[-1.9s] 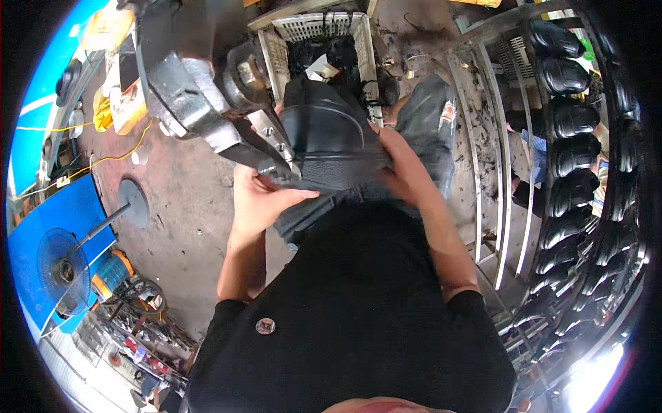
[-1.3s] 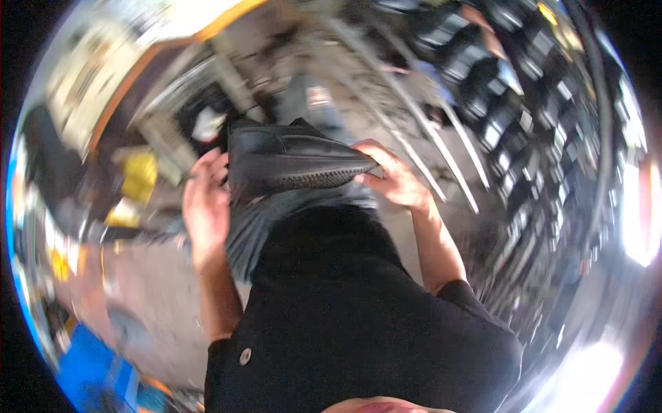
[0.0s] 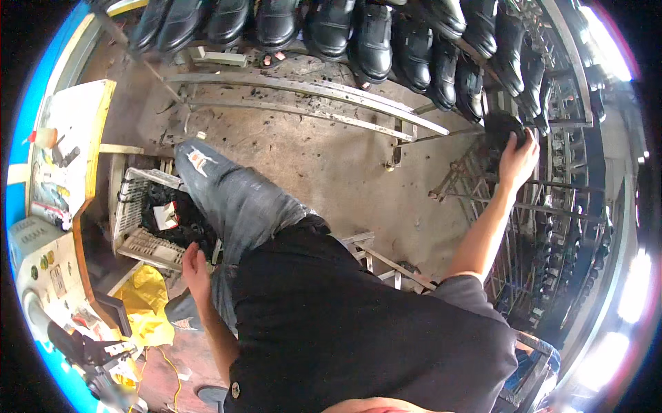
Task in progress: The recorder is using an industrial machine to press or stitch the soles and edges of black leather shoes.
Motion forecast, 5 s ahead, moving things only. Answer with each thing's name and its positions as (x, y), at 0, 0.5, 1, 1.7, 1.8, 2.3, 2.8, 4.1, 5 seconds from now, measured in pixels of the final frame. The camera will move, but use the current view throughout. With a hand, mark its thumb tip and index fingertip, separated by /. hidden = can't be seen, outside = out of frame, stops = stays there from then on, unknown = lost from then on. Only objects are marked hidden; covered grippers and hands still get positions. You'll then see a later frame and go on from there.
black leather shoe: (503, 130) (183, 245) (145, 254) (136, 266) (139, 278) (147, 316) (144, 318) (142, 282) (146, 324)
left hand: (198, 253)/(192, 244) (181, 307)/(151, 269) (176, 315)/(142, 305) (175, 324)/(149, 306) (171, 337)/(149, 316) (175, 360)/(155, 352) (161, 322)/(126, 317) (167, 339)/(151, 322) (173, 327)/(126, 319)
right hand: (516, 134)/(529, 129) (240, 165)/(223, 132) (161, 156)/(147, 119) (140, 222)/(112, 158) (146, 236)/(110, 177) (160, 280)/(128, 249) (161, 310)/(131, 299) (162, 227)/(94, 214) (161, 321)/(111, 314)

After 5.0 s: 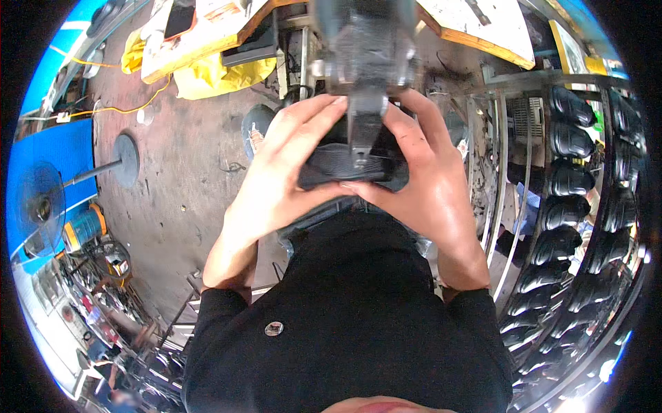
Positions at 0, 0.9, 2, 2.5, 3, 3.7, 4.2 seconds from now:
black leather shoe: (350, 155) (368, 142) (438, 189) (479, 274) (473, 366) hidden hidden
left hand: (340, 190)/(342, 108) (351, 196)/(336, 132) (371, 222)/(378, 158) (429, 249)/(467, 225) (368, 184)/(378, 170) (341, 190)/(336, 175) (230, 350)/(227, 337)
right hand: (359, 181)/(374, 93) (377, 189)/(399, 131) (573, 225)/(566, 159) (506, 304)/(517, 288) (450, 382)/(442, 373) (492, 144)/(488, 150) (266, 110)/(277, 100)

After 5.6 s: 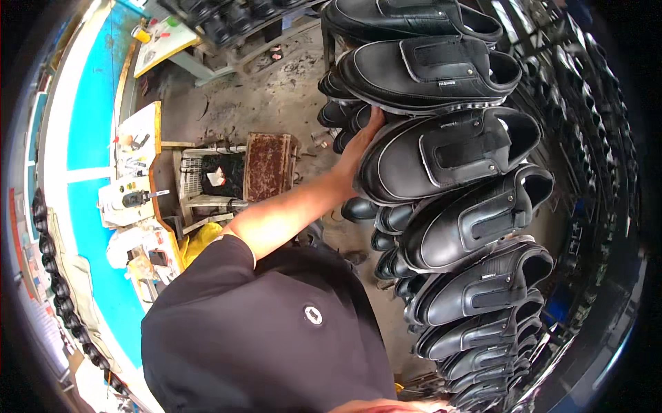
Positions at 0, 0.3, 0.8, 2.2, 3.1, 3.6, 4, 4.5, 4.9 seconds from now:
metal rack of black shoes: (445, 196) (449, 194) (419, 126) (326, 6) (202, 98) stops
black leather shoe: hidden hidden hidden hidden (128, 120) (203, 178) (200, 183) (200, 213) (198, 218)
left hand: (377, 104)/(416, 119) (364, 117)/(407, 118) (269, 78)/(288, 64) (267, 234)/(268, 227) (219, 194)/(212, 190) (210, 203)/(191, 211) (211, 211)/(199, 220) (213, 238)/(205, 245) (212, 237)/(202, 254)
right hand: (510, 381)/(512, 362) (504, 362)/(507, 342) (534, 301)/(532, 286) (508, 35)/(502, 32) (139, 120)/(130, 102) (214, 137)/(209, 132) (202, 144)/(194, 135) (200, 180)/(190, 171) (204, 198)/(188, 193)

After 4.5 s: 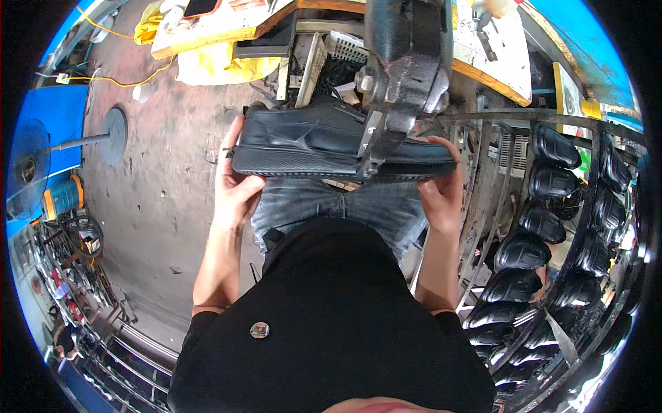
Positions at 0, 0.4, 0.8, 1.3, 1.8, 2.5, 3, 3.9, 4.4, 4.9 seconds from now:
black leather shoe: (331, 142) (321, 137) (337, 149) (362, 166) (366, 161) (420, 150) (332, 150) (352, 165) (354, 159) (358, 159)
left hand: (264, 182)/(241, 121) (265, 169)/(219, 119) (328, 178)/(346, 124) (341, 185)/(347, 145) (352, 196)/(351, 140) (331, 178)/(314, 130) (248, 177)/(238, 135) (348, 203)/(328, 122) (349, 203)/(330, 132) (331, 198)/(309, 136)
right hand: (420, 182)/(434, 136) (376, 181)/(397, 129) (352, 182)/(368, 134) (358, 191)/(384, 141) (376, 190)/(403, 138) (468, 197)/(507, 120) (406, 210)/(443, 129) (353, 197)/(393, 131) (358, 195)/(372, 143) (385, 200)/(397, 142)

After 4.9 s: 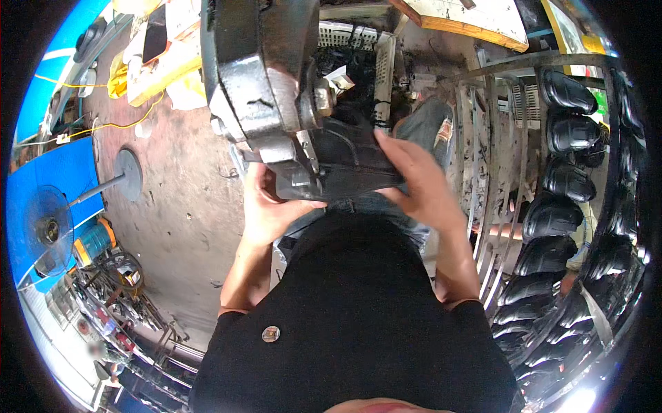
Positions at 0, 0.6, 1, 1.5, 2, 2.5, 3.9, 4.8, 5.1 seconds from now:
black leather shoe: (341, 157) (373, 156) (368, 153) (382, 150) (519, 133) hidden hidden hidden hidden
black leather shoe: hidden hidden hidden hidden hidden hidden (411, 163) (259, 161) (245, 188)
left hand: (322, 204)/(286, 146) (356, 209)/(330, 136) (341, 200)/(320, 140) (332, 195)/(304, 148) (340, 170)/(343, 136) (326, 169)/(332, 147) (309, 204)/(285, 129) (251, 194)/(185, 150) (310, 188)/(309, 126)
right hand: (384, 193)/(380, 130) (420, 192)/(426, 143) (413, 190)/(410, 140) (463, 193)/(456, 130) (525, 228)/(586, 199) unknown

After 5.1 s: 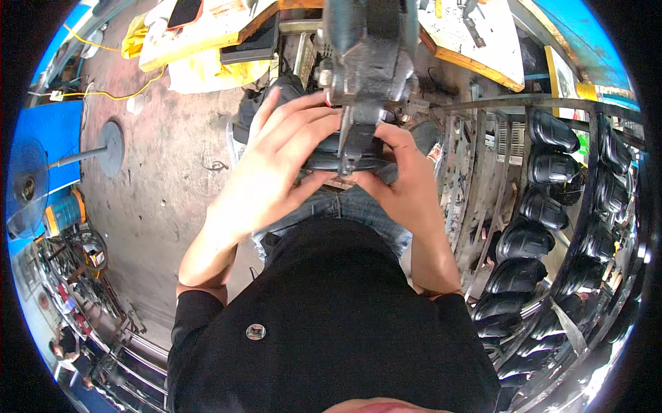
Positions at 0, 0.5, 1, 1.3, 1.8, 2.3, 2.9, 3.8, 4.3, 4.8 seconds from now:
black leather shoe: (316, 139) (380, 147) (396, 136) (404, 134) (403, 143) (427, 140) (396, 145) (424, 146) (443, 147) (364, 143)
left hand: (318, 178)/(337, 117) (335, 185)/(342, 134) (347, 188)/(345, 136) (337, 181)/(325, 126) (356, 191)/(356, 133) (343, 186)/(334, 125) (307, 174)/(305, 127) (349, 187)/(337, 128) (337, 185)/(323, 129) (268, 169)/(264, 128)
right hand: (348, 177)/(365, 128) (345, 181)/(372, 115) (398, 179)/(410, 119) (446, 176)/(466, 110) (423, 178)/(445, 124) (441, 185)/(463, 123) (461, 198)/(488, 117) (443, 189)/(467, 137) (464, 203)/(493, 141) (414, 203)/(451, 117)

